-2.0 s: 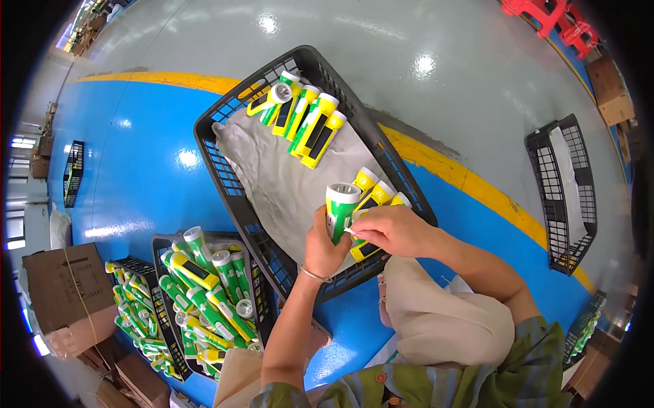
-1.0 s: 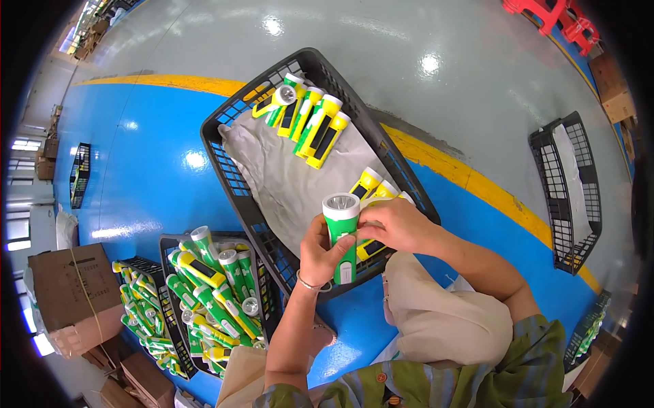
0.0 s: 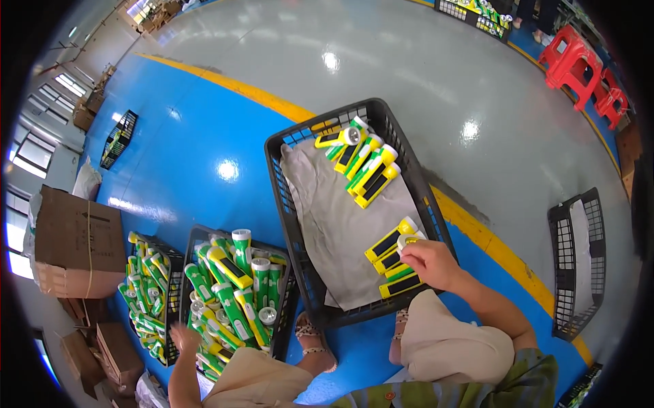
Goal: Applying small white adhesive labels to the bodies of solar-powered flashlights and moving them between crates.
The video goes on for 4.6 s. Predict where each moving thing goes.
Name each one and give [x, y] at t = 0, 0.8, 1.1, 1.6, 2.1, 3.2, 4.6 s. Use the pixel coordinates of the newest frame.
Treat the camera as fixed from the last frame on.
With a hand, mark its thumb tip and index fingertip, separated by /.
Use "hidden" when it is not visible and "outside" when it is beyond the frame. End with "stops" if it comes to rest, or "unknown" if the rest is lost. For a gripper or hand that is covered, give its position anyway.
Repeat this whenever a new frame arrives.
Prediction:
green and yellow solar flashlight: [372, 169] [367, 184] [402, 226] [408, 233] [414, 245] [184, 295] hidden
green and yellow solar flashlight: [390, 240] [390, 240] [390, 240] [390, 240] [390, 240] [390, 240] [376, 249]
roll of white adhesive labels: [410, 245] [420, 228] [415, 234] hidden hidden [382, 268] [428, 248]
left hand: [200, 330]/[192, 325] [364, 208]/[358, 188] [381, 240]/[379, 220] [385, 263]/[375, 231] [390, 278]/[376, 243] [187, 278]/[168, 273] [378, 265]/[371, 238]
right hand: [405, 257]/[407, 254] [420, 239]/[421, 235] [415, 246]/[414, 242] [392, 263]/[392, 261] [389, 266]/[393, 250] [380, 287]/[381, 283] [387, 264]/[388, 262]

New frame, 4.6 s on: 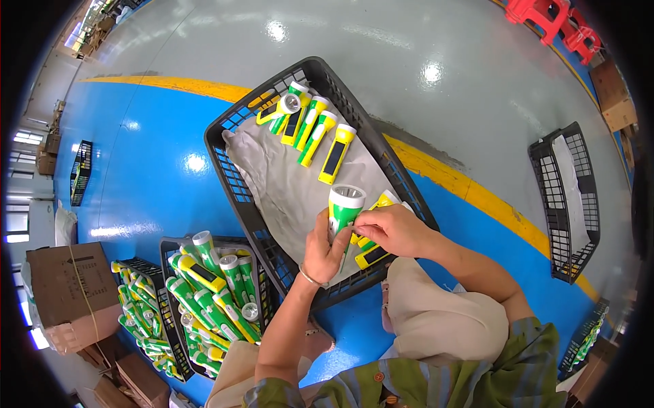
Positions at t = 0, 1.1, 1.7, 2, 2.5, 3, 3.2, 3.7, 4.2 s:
green and yellow solar flashlight: [342, 219] [168, 290] hidden hidden hidden hidden hidden hidden hidden
green and yellow solar flashlight: [378, 208] [378, 208] [378, 208] [384, 212] [351, 223] [350, 216] [351, 219] [349, 237] [195, 264]
roll of white adhesive labels: [403, 209] [351, 236] [363, 196] [388, 195] [378, 215] [380, 215] [381, 214] [384, 212] [351, 241]
left hand: [350, 234]/[338, 206] [178, 283]/[165, 282] [256, 250]/[249, 229] [379, 220]/[372, 202] [357, 229]/[348, 201] [362, 238]/[343, 199] [359, 230]/[343, 201] [354, 239]/[341, 216] [200, 264]/[182, 260]
right hand: [359, 233]/[361, 230] [360, 248]/[362, 246] [371, 208]/[374, 203] [393, 207]/[394, 202] [376, 227]/[375, 223] [369, 231]/[367, 229] [367, 231]/[370, 229] [366, 238]/[365, 231] [358, 261]/[360, 259]

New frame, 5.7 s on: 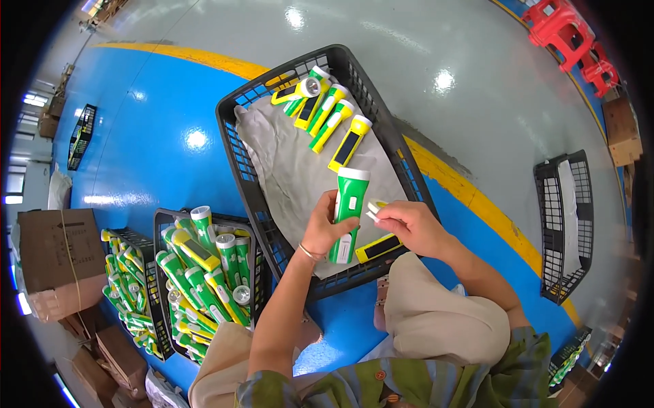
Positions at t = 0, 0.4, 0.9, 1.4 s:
green and yellow solar flashlight: [347, 214] [354, 213] [357, 220] [295, 208]
roll of white adhesive labels: [379, 209] [377, 214] [390, 205] [357, 249]
left hand: [356, 217]/[349, 192] [360, 232]/[349, 198] [364, 237]/[351, 211] [299, 193]/[296, 188]
right hand: [380, 223]/[380, 218] [372, 228]/[370, 224] [369, 229]/[375, 222] [353, 270]/[352, 268]

